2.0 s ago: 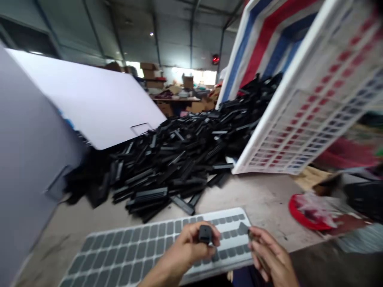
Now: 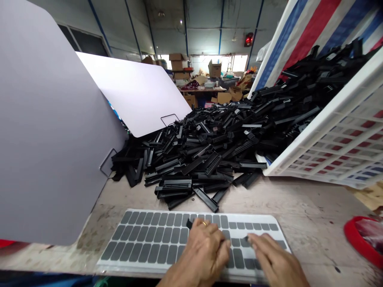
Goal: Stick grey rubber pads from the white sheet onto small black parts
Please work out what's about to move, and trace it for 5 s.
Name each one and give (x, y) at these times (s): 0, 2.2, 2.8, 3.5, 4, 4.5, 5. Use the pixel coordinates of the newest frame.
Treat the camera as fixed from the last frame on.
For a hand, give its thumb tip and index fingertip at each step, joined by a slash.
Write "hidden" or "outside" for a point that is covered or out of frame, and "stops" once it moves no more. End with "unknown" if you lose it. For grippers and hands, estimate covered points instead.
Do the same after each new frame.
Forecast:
small black plastic part: (206, 199) (204, 195) (221, 241) (228, 255) (230, 253) (212, 232) (199, 230)
grey rubber pad: hidden hidden (234, 238) (230, 249) (232, 249) hidden hidden
left hand: (228, 242)/(226, 257) (207, 204)/(213, 197) (233, 264)/(233, 251) (243, 280)/(240, 266) (242, 280)/(240, 267) (238, 235)/(240, 256) (230, 262)/(236, 253)

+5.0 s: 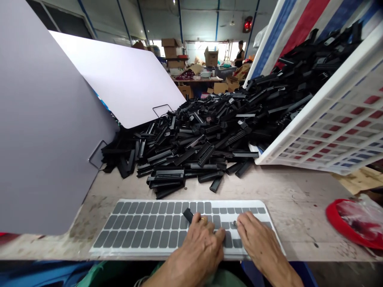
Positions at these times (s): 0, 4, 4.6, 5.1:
left hand: (218, 243)/(224, 235) (218, 268)/(220, 256) (223, 260)/(224, 252) (221, 261)/(224, 250)

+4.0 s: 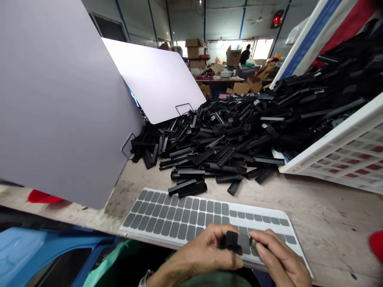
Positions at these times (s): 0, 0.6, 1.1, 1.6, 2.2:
small black plastic part: (232, 241) (232, 240) (232, 240) (208, 221) (208, 222)
left hand: (244, 270)/(244, 258) (249, 263)/(248, 255) (247, 264)/(248, 253) (238, 232)/(239, 248) (241, 268)/(245, 257)

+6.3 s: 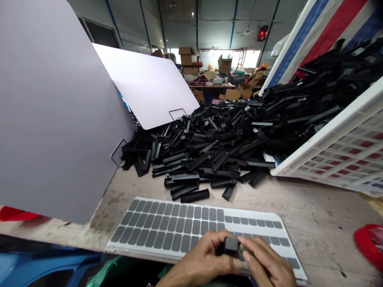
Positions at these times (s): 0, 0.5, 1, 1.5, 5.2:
small black plastic part: (230, 247) (230, 248) (186, 219) (189, 218) hidden
small black plastic part: (195, 196) (195, 196) (195, 196) (195, 196) (199, 232)
left hand: (245, 270)/(243, 262) (246, 270)/(242, 261) (219, 231)/(219, 248) (219, 234)/(223, 224) (227, 240)/(227, 258)

